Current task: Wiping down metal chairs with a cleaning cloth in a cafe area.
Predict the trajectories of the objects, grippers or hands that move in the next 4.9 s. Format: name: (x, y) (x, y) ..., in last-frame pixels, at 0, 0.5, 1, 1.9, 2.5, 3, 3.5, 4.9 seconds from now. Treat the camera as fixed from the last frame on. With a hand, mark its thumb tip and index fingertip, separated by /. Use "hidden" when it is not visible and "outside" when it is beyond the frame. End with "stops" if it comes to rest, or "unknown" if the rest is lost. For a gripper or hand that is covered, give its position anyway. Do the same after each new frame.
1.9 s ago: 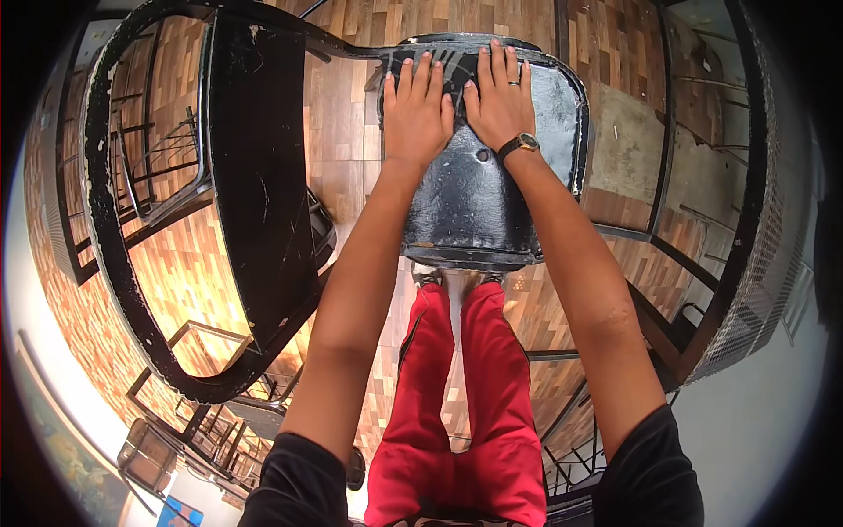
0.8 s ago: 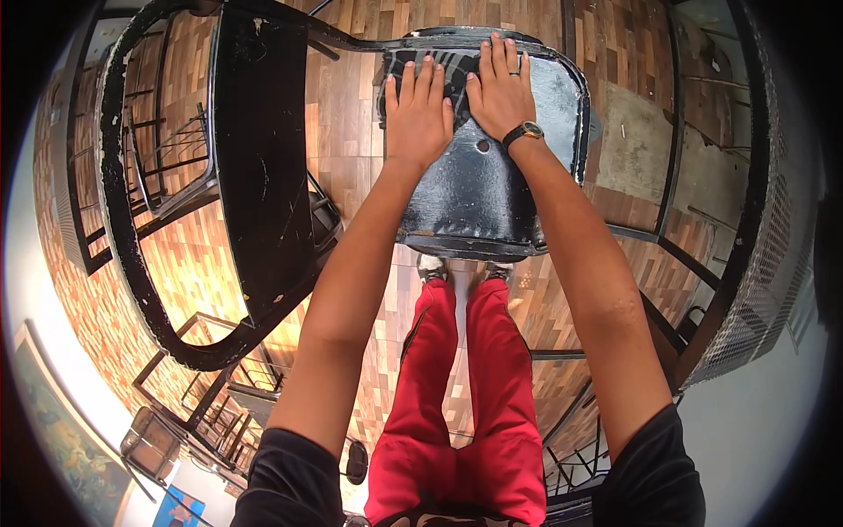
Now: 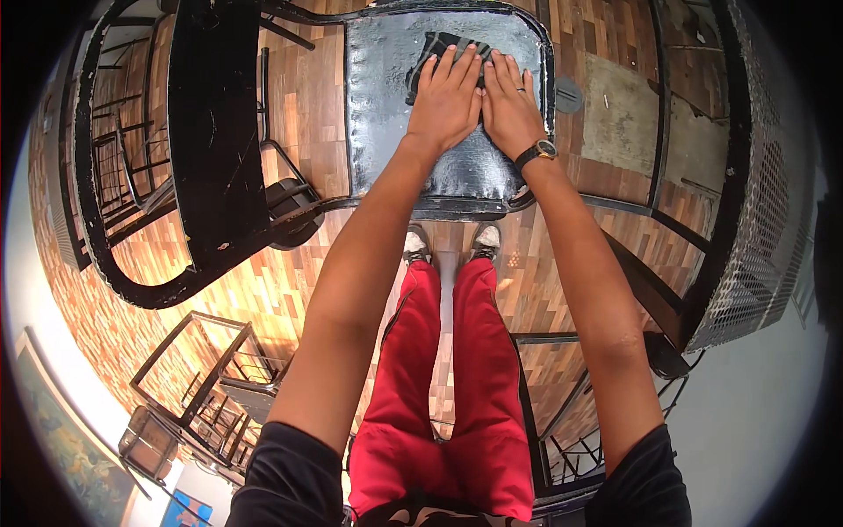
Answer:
dark striped cleaning cloth: (445, 63) (492, 99) (511, 115) (525, 122) (523, 145) (526, 132) (520, 135) (476, 156)
left hand: (478, 90)/(479, 56) (516, 132)/(519, 96) (453, 141)/(447, 102) (476, 146)/(472, 104) (468, 142)/(467, 103) unknown
right hand: (483, 91)/(488, 62) (516, 128)/(529, 102) (464, 119)/(486, 83) (494, 114)/(517, 84) (481, 160)/(498, 123) (491, 127)/(516, 99) (481, 141)/(496, 105) (428, 165)/(442, 130)

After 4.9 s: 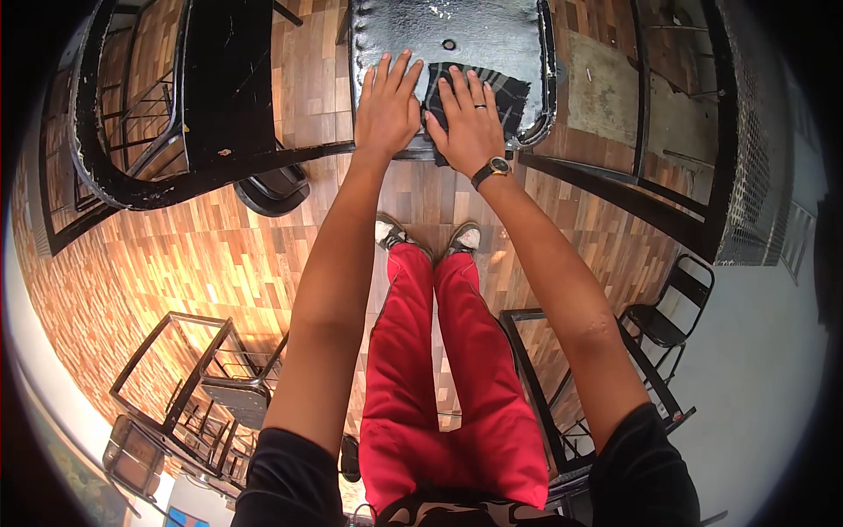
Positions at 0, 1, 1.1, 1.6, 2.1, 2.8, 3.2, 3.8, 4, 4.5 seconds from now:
dark striped cleaning cloth: (479, 103) (470, 67) (474, 73) (423, 94) (399, 72) (476, 74) (496, 100) (495, 72) (516, 79) (522, 91)
left hand: (411, 94)/(419, 61) (408, 93)/(411, 58) (408, 94)/(411, 60) (364, 86)/(354, 65) (346, 81)/(334, 64) (417, 93)/(397, 58) (406, 105)/(401, 69) (407, 109)/(397, 69) (405, 108)/(397, 69) (467, 105)/(462, 68)
right hand: (431, 113)/(445, 79) (417, 65)/(431, 37) (419, 70)/(438, 41) (378, 110)/(377, 78) (356, 92)/(350, 61) (431, 90)/(436, 54) (448, 111)/(461, 77) (454, 75)/(459, 42) (476, 80)/(490, 48) (490, 100)/(512, 70)

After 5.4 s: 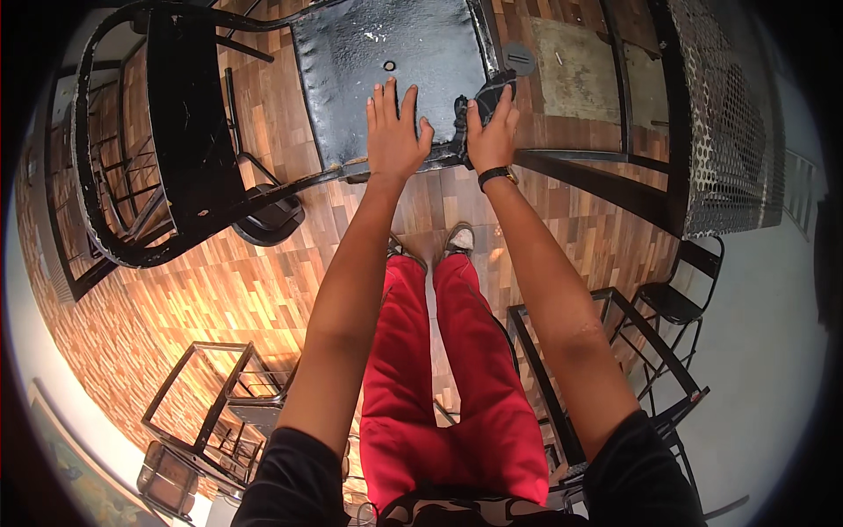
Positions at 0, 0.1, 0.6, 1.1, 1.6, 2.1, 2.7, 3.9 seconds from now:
dark striped cleaning cloth: (483, 113) (477, 127) (467, 161) (385, 20) (130, 12) (110, 25) outside outside
left hand: (422, 120)/(412, 87) (424, 122)/(412, 90) (413, 159)/(399, 110) (287, 65)/outside unknown
right hand: (469, 105)/(508, 88) (465, 121)/(504, 100) (454, 151)/(473, 119) (350, 15)/outside unknown

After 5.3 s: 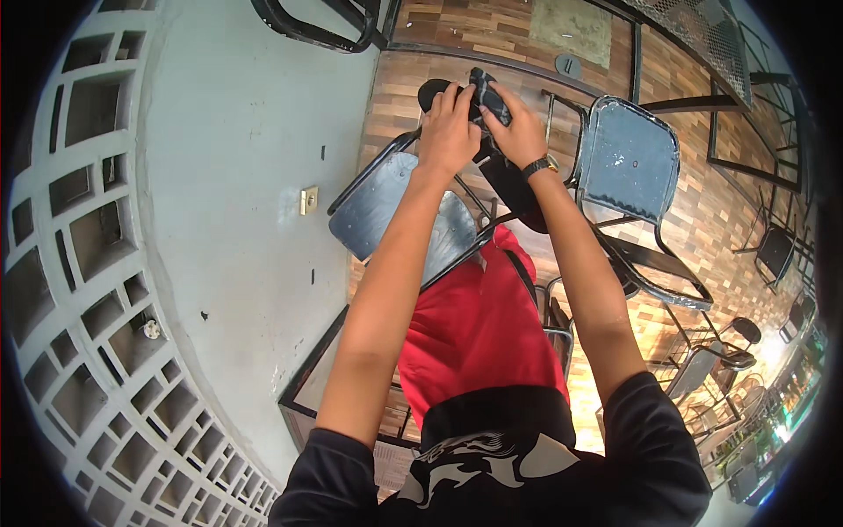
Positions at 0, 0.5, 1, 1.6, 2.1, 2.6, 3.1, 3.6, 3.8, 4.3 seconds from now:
dark striped cleaning cloth: (489, 97) (550, 148) (539, 167) (536, 155) (539, 153) (549, 177) (537, 154) (540, 157) (532, 147) (541, 181)
left hand: (468, 123)/(466, 85) (471, 156)/(487, 120) (524, 138)/(535, 123) (515, 118)/(511, 107) (519, 118)/(517, 102) (520, 123)/(519, 106) (517, 119)/(518, 104) (519, 119)/(515, 106) (518, 116)/(515, 102) (518, 115)/(516, 99)
right hand: (478, 112)/(488, 84) (536, 155)/(561, 139) (527, 154)/(550, 155) (521, 139)/(535, 133) (531, 133)/(547, 134) (550, 154)/(562, 164) (526, 143)/(546, 138) (540, 141)/(552, 148) (522, 128)/(537, 131) (546, 174)/(566, 176)

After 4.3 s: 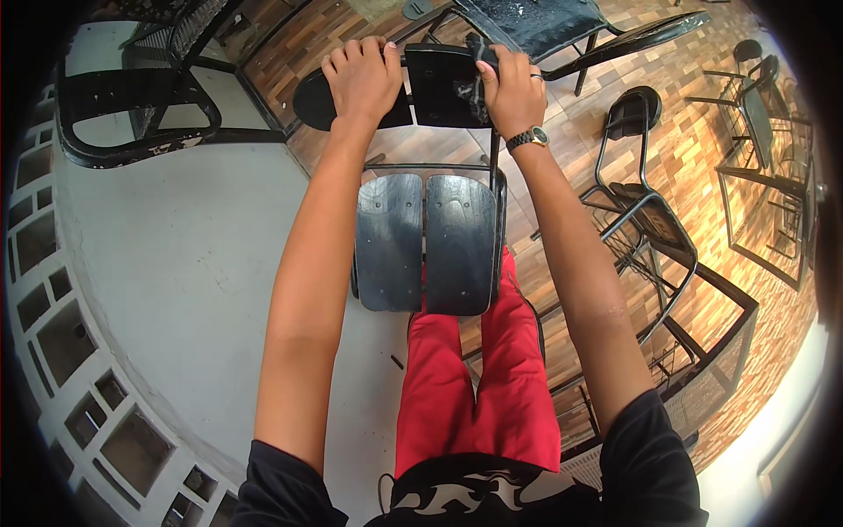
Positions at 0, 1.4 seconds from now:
dark striped cleaning cloth: (479, 74) (495, 101)
left hand: (396, 46)/(383, 41) (466, 47)/(454, 47)
right hand: (474, 62)/(492, 47) (517, 77)/(525, 70)

